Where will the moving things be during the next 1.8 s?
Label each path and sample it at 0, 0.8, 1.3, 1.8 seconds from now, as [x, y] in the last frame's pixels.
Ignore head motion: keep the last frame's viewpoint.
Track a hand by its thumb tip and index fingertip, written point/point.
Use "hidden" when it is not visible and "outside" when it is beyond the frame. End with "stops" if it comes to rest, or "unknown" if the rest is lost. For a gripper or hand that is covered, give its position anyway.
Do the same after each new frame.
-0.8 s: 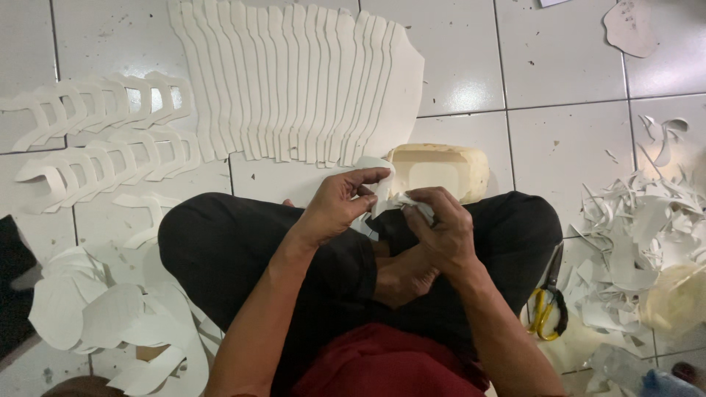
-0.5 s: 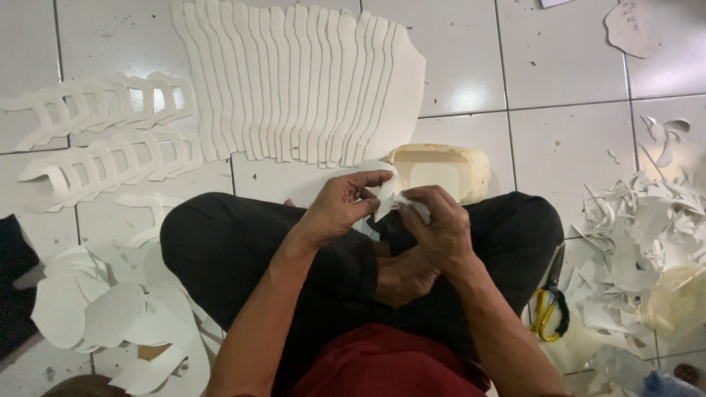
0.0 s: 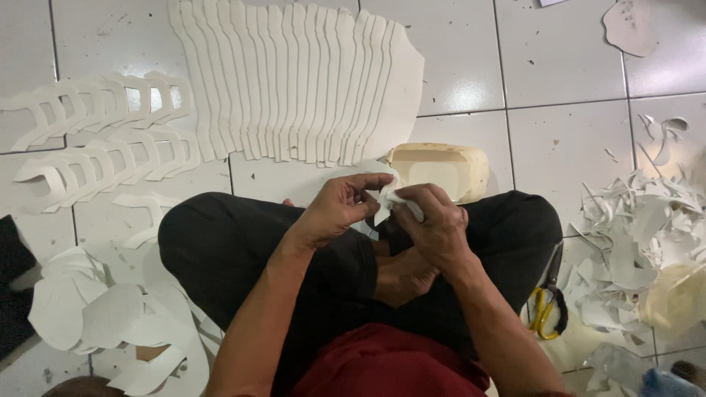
crumpled white wiping wad: [402, 203] [421, 187] [432, 179] [408, 196]
left hand: [383, 208]/[392, 177] [371, 186]/[376, 171] [373, 186]/[375, 165] [382, 192]/[384, 167]
right hand: [395, 204]/[398, 194] [423, 184]/[421, 179] [425, 179]/[431, 171] [404, 192]/[407, 182]

